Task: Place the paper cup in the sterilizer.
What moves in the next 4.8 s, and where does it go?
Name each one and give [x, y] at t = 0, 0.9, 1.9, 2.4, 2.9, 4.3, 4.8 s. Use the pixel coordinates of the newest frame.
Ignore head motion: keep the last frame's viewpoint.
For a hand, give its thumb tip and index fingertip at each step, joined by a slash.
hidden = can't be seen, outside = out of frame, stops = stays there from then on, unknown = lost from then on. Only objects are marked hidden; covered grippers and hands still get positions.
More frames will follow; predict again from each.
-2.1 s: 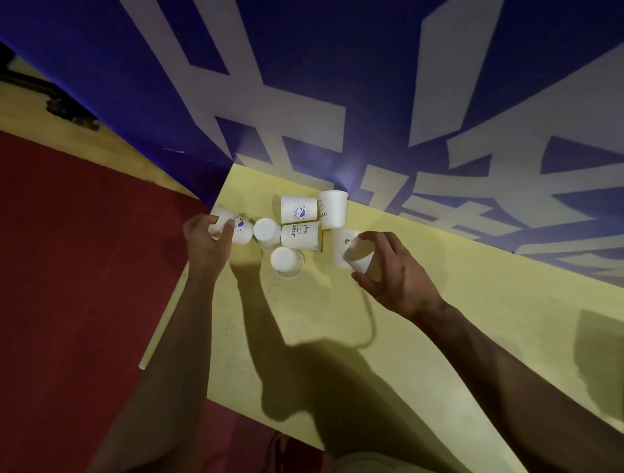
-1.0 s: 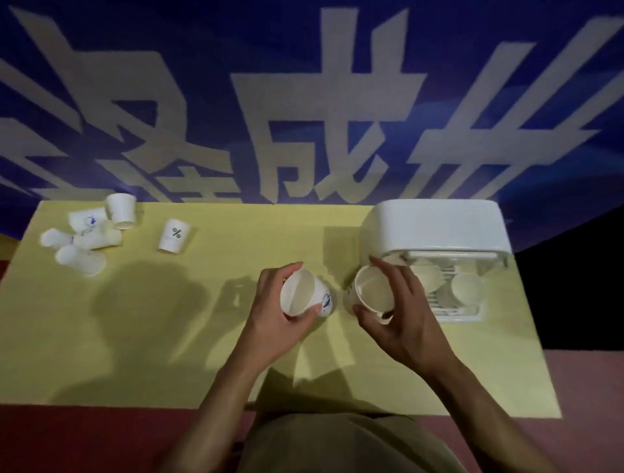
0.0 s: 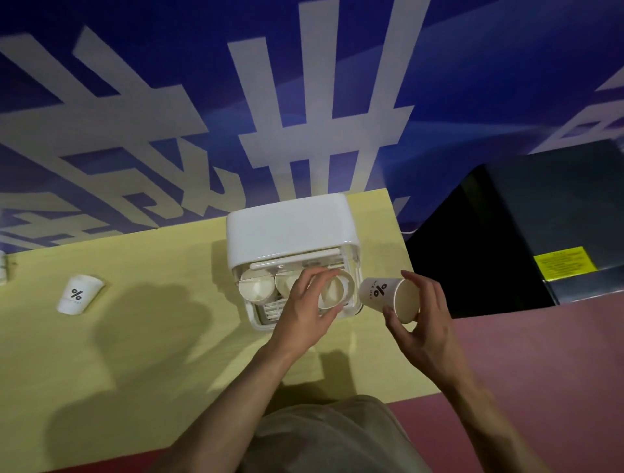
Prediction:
white paper cup with percent sign: [389, 296] [375, 287] [332, 286] [332, 280] [327, 279] stops
white paper cup with percent sign: [80, 295] [80, 295] [80, 295] [80, 295] [80, 295] [133, 295] [118, 309]
left hand: [342, 304]/[338, 271] [350, 307]/[341, 264] [288, 325]/[276, 301] [257, 331]/[250, 307] [205, 336]/[198, 313] outside outside
right hand: [388, 311]/[405, 276] [370, 301]/[388, 264] [319, 306]/[326, 271] [319, 296]/[325, 263] [274, 319]/[281, 287] [30, 307]/[46, 296] [4, 331]/[8, 299]

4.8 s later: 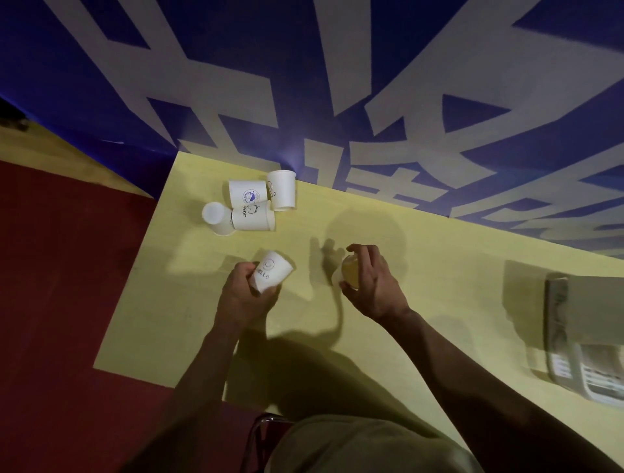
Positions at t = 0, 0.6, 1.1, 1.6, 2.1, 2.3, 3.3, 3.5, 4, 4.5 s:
white paper cup with percent sign: [348, 272] [401, 291] [591, 389] outside outside outside hidden hidden hidden hidden
white paper cup with black print: [270, 271] [331, 276] [485, 344] outside outside outside outside [620, 370] outside outside
left hand: [275, 291]/[256, 274] [346, 299]/[332, 253] [545, 389]/[528, 333] outside outside outside outside outside outside outside
right hand: [341, 285]/[350, 252] [392, 308]/[402, 272] [594, 412]/outside outside outside outside outside outside outside outside

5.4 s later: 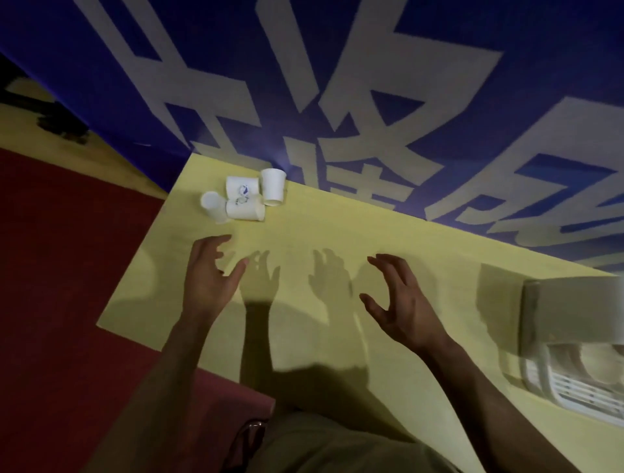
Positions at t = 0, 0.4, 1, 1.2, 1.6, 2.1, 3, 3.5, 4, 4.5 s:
white paper cup with blue logo: [215, 205] [215, 205] [208, 218] [212, 224] [217, 216] [234, 228] [550, 385] outside outside outside
white paper cup with black print: [273, 186] [273, 186] [267, 185] [269, 186] [273, 191] [303, 217] [608, 421] outside outside [621, 384]
left hand: [247, 265]/[231, 240] [213, 220]/[195, 190] [208, 225]/[192, 209] [212, 231]/[199, 211] [221, 217]/[205, 196] [239, 239]/[225, 210] [583, 419]/[577, 371] outside outside outside
right hand: [363, 296]/[372, 259] [289, 224]/[297, 192] [254, 189]/[263, 167] [259, 192]/[266, 165] [261, 194]/[272, 184] [290, 227]/[302, 211] outside outside outside outside

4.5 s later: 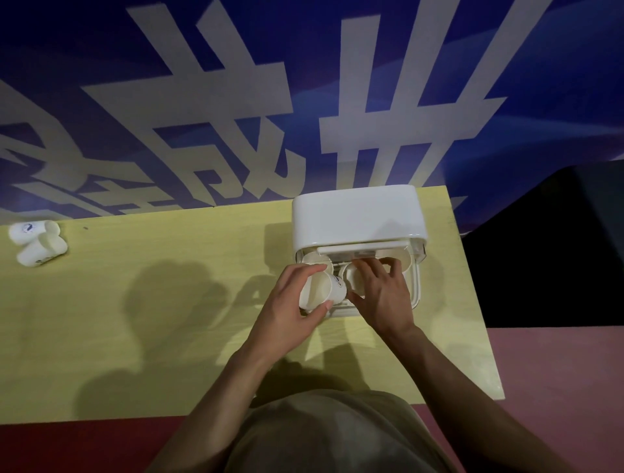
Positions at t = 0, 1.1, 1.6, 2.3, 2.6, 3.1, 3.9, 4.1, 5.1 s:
white paper cup with blue logo: [323, 291] [353, 282] [356, 284] [353, 279] stops
white paper cup with blue logo: [32, 231] [32, 231] [32, 231] [32, 231] [32, 231] [32, 231] [32, 231] [31, 227] [84, 244]
white paper cup with black drawing: [42, 250] [42, 250] [42, 250] [42, 250] [42, 250] [42, 250] [24, 262] outside outside
left hand: [327, 301]/[324, 267] [361, 299]/[364, 270] [364, 300]/[365, 263] [323, 318]/[318, 287] [204, 325]/[190, 297] [9, 299]/outside [22, 270]/[10, 248] outside outside
right hand: [348, 294]/[357, 266] [366, 309]/[383, 272] [377, 307]/[394, 272] [348, 305]/[365, 267] [241, 313]/[253, 272] [72, 307]/[86, 267] [21, 243]/[21, 217] [12, 244]/outside [43, 254]/[51, 226]

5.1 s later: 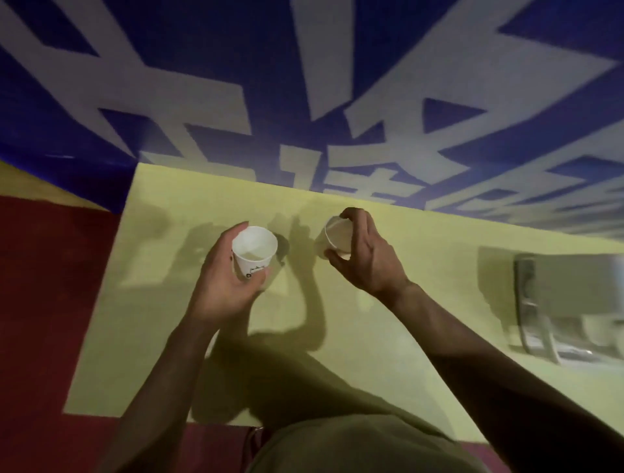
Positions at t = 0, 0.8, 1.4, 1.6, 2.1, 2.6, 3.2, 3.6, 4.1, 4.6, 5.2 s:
white paper cup with blue logo: [335, 238] outside outside outside outside outside outside outside outside stops
white paper cup with black drawing: [253, 251] [570, 375] outside outside outside outside outside [608, 351] [610, 343] outside outside
left hand: [267, 271]/[247, 225] [600, 404]/[582, 350] outside outside outside outside outside outside/[606, 337] [623, 371]/[604, 331] outside outside
right hand: [328, 251]/[342, 219] outside outside outside outside outside outside outside outside outside outside

